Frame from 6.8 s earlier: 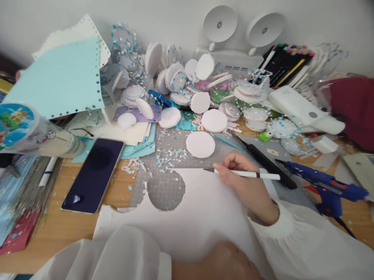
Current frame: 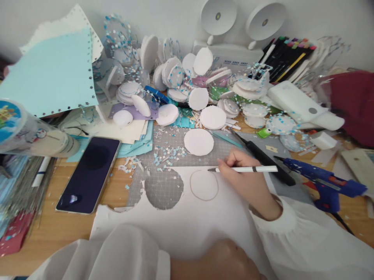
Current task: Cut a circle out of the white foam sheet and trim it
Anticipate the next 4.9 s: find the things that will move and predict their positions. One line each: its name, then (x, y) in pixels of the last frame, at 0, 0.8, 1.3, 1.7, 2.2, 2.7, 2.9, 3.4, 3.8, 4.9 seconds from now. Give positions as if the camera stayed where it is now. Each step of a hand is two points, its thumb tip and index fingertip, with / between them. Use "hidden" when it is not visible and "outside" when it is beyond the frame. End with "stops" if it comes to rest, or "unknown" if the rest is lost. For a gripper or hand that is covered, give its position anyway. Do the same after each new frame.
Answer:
white marker pen: (244, 169) (242, 153) (290, 235) (269, 265) (212, 163) (168, 130) (166, 134) stops
white marker cap: hidden (247, 246) (208, 247) outside (187, 182) (163, 153) (156, 145) stops
black craft knife: (264, 159) (264, 159) (264, 159) (264, 159) (264, 159) (251, 148) (258, 146) (277, 250) (277, 269) (250, 164)
white foam sheet: (193, 224) (193, 224) (193, 224) (193, 224) (193, 224) (193, 224) (191, 230) (188, 233) (186, 236) (184, 228)
left hand: outside/(263, 279) outside outside outside (191, 231)/(169, 236) (168, 154)/(161, 140) (210, 251)/(209, 212) outside/(232, 264) outside/(255, 257) (255, 256)/(252, 226)
right hand: (220, 161)/(235, 171) (236, 149)/(237, 151) unknown

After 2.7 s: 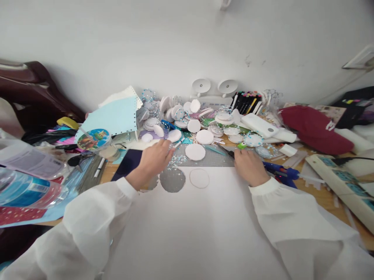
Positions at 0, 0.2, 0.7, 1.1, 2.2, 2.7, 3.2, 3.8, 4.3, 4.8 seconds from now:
black craft knife: (234, 155) (236, 152) (236, 198) (236, 208) (223, 157) (222, 162) (229, 161) stops
white foam sheet: (196, 229) (196, 233) (193, 236) (191, 236) (188, 220) (188, 219) (186, 211) stops
left hand: (176, 151)/(172, 146) (199, 202)/(201, 186) (219, 257)/(218, 223) (233, 249)/(234, 220) (235, 221)/(233, 203) (234, 226)/(234, 204) stops
right hand: (238, 158)/(237, 157) (240, 157)/(241, 156) (230, 193)/(227, 199) (233, 212)/(220, 201) (213, 158)/(209, 153) (208, 163)/(204, 156) (205, 159)/(207, 165) (204, 162)/(205, 165) (203, 162)/(207, 167) (206, 158)/(212, 166)

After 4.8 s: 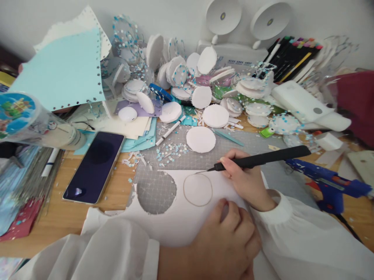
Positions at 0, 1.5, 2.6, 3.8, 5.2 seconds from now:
black craft knife: (256, 160) (260, 163) (273, 172) (280, 175) (278, 192)
left hand: (252, 258)/(255, 224) (254, 260)/(256, 224) (253, 259)/(254, 224) (253, 263)/(254, 225) (255, 251)/(251, 206)
right hand: (220, 156)/(226, 167) (221, 158)/(228, 170) (225, 163)/(234, 176) (239, 158)/(245, 173) (232, 179)/(226, 173)

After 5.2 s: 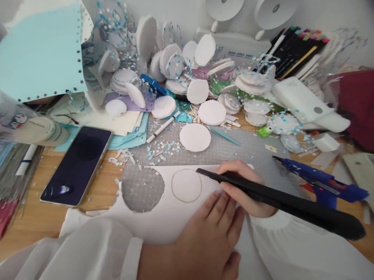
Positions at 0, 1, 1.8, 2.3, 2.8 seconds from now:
black craft knife: (272, 198) (274, 218) (269, 226) (261, 233) hidden
left hand: (244, 256)/(243, 209) (246, 259)/(241, 214) stops
right hand: (225, 181)/(219, 176) (224, 188)/(215, 183) (222, 192)/(218, 191) (218, 195)/(220, 205) unknown

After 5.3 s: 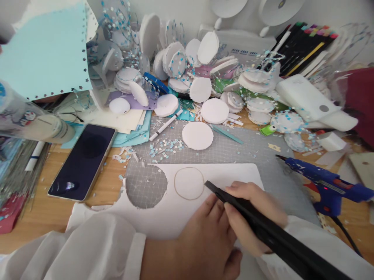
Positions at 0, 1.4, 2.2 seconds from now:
black craft knife: (271, 233) (265, 232) (265, 227)
left hand: (245, 253)/(243, 214) (245, 258)/(234, 231) unknown
right hand: (234, 201)/(229, 196) (217, 218)/(203, 217) (212, 210)/(204, 205)

